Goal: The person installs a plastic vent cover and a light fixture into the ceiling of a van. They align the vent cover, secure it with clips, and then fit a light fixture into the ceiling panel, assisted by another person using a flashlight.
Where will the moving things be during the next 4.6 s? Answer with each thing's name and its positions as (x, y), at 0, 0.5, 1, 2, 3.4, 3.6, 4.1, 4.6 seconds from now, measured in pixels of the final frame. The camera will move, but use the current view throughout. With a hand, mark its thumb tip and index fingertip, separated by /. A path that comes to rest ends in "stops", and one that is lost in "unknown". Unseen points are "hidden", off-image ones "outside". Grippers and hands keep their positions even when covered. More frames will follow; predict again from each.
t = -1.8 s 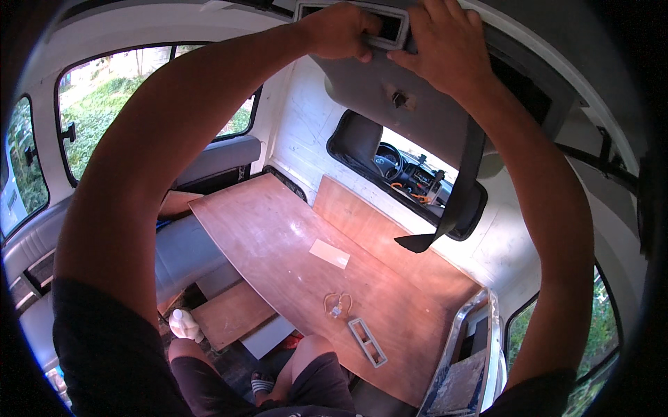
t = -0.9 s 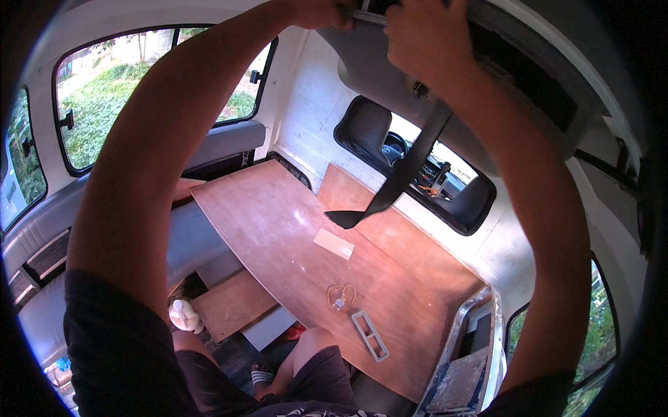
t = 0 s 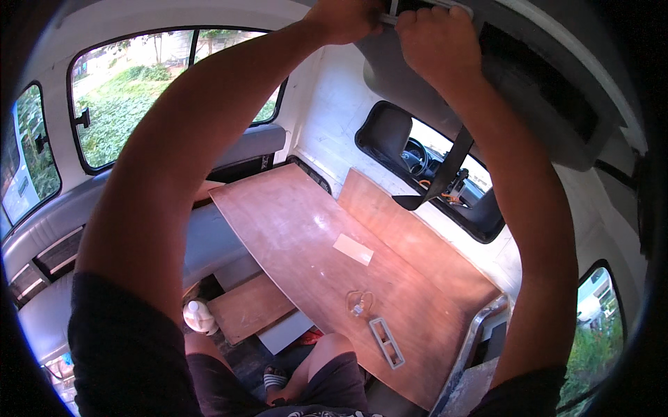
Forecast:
left hand: (373, 28)/(368, 21) outside outside outside (371, 22)/(372, 5) (372, 34)/(378, 20) (364, 36)/(377, 18) (358, 31)/(375, 16)
right hand: (409, 32)/(418, 31) (446, 9)/outside (435, 7)/(439, 3) (446, 6)/(446, 3) (410, 33)/(417, 29) (401, 37)/(407, 37) (402, 33)/(404, 33) (396, 30)/(408, 31)

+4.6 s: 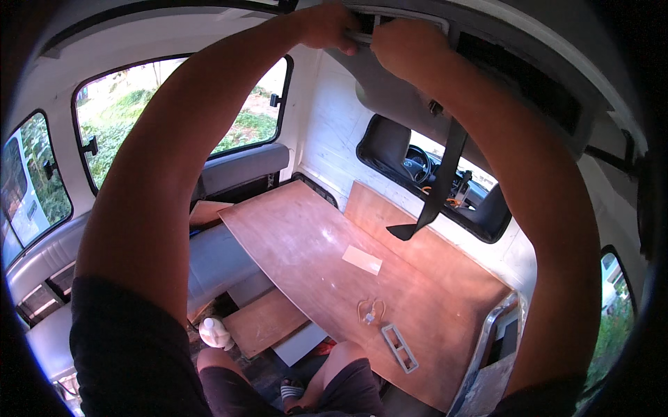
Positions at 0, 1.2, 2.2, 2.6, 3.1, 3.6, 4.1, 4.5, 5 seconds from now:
light grey rectangular vent frame: (376, 25) (368, 25) (380, 34) (379, 30) (377, 26) hidden hidden hidden (395, 32)
left hand: (346, 51)/(361, 33) (339, 35)/(351, 26) (407, 69)/(409, 49) (413, 61)/(412, 49) (408, 55)/(408, 44) (380, 52)/(388, 34) (377, 47)/(369, 35) (361, 43)/(351, 22) (380, 25)/(380, 18)
right hand: (380, 47)/(392, 46) (390, 49)/(391, 48) (451, 40)/(437, 31) (441, 42)/(434, 35) (438, 41)/(443, 37) (437, 38)/(433, 29) (429, 28)/(426, 17) (428, 33)/(425, 22) (436, 39)/(434, 28)

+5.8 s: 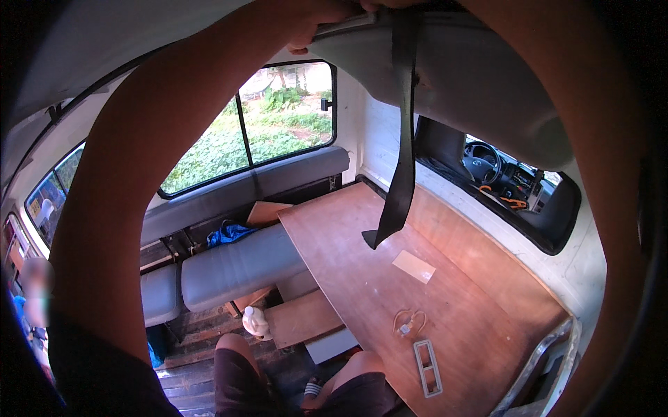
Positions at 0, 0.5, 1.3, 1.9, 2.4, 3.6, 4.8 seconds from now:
light grey rectangular vent frame: (339, 23) hidden hidden (347, 18) (348, 19) (342, 10) (354, 18)
left hand: (387, 7)/(354, 3) (359, 22)/(341, 18) (354, 36)/(363, 25) (361, 35)/(356, 25) (349, 39)/(349, 22) (321, 34)/(324, 32) (332, 43)/(329, 36)
right hand: (377, 1)/outside (374, 0)/outside (366, 39)/(377, 25) (363, 25)/(379, 17) (359, 29)/(374, 18) (335, 39)/(340, 31) (334, 46)/(350, 35)

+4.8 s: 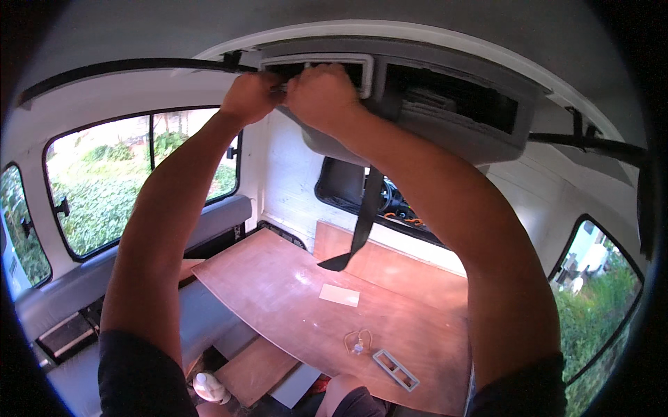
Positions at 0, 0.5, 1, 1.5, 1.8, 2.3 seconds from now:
light grey rectangular vent frame: (311, 75) (312, 72) (305, 74) (298, 75) (296, 74) (309, 73)
left hand: (282, 95)/(279, 87) (280, 98)/(278, 86) (293, 105)/(293, 85) (284, 103)/(288, 86) (287, 102)/(292, 85) (276, 98)/(280, 75)
right hand: (292, 100)/(308, 92) (293, 94)/(305, 84) (332, 95)/(340, 95) (323, 96)/(331, 92) (317, 101)/(326, 97) (330, 96)/(328, 86)

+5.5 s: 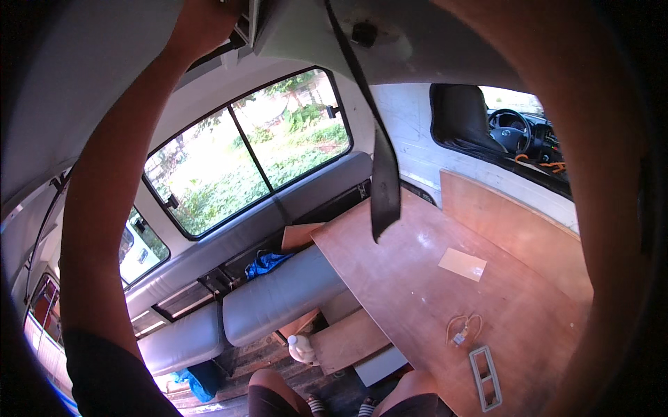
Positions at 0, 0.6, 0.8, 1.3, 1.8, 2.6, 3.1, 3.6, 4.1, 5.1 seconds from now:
light grey rectangular vent frame: (246, 21) (254, 6) (264, 14) outside outside outside outside (274, 11) (400, 338) (481, 378)
long black strip: (378, 130) (378, 130) (378, 130) (378, 130) (378, 130) (378, 130) (378, 130) (378, 130) (378, 130) (460, 112)
left hand: (227, 5)/outside (273, 7)/outside (269, 5)/outside (289, 31)/(289, 18) (290, 33)/(282, 23) (275, 44)/(270, 27) (284, 45)/(285, 29) (259, 60)/(255, 54) (373, 346)/(383, 336) (386, 4)/(359, 3)
right hand: outside outside (269, 13)/(271, 3) (283, 24)/(297, 7) (291, 17)/(298, 6) (273, 42)/(278, 37) (273, 38)/(280, 29) (251, 69)/(250, 55) (409, 370)/(408, 337) (557, 314)/(587, 276)

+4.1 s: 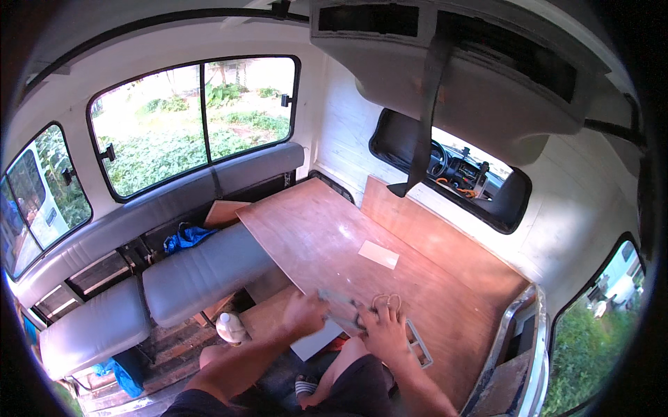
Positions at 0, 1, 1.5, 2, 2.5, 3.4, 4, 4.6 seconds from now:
light grey rectangular vent frame: (340, 310) (412, 342) stops
long black strip: (427, 120) (437, 146) (387, 132) (418, 157) (421, 139) (421, 139) (421, 139) (402, 114)
small grey vent louver insert: hidden (481, 56) (470, 52) (460, 54) (508, 140) (352, 308) stops
left hand: (323, 315)/(331, 306) (443, 77)/(424, 62) (406, 33)/(407, 31) (466, 90)/(443, 55) (324, 295)/(316, 270) (305, 336)/(300, 328) stops
right hand: (362, 331)/(363, 300) (490, 259)/(505, 239) (462, 67)/(468, 53) (458, 74)/(457, 55) (504, 198)/(495, 175) (459, 209)/(473, 181) (470, 51)/(483, 61) (452, 48)/(458, 56)

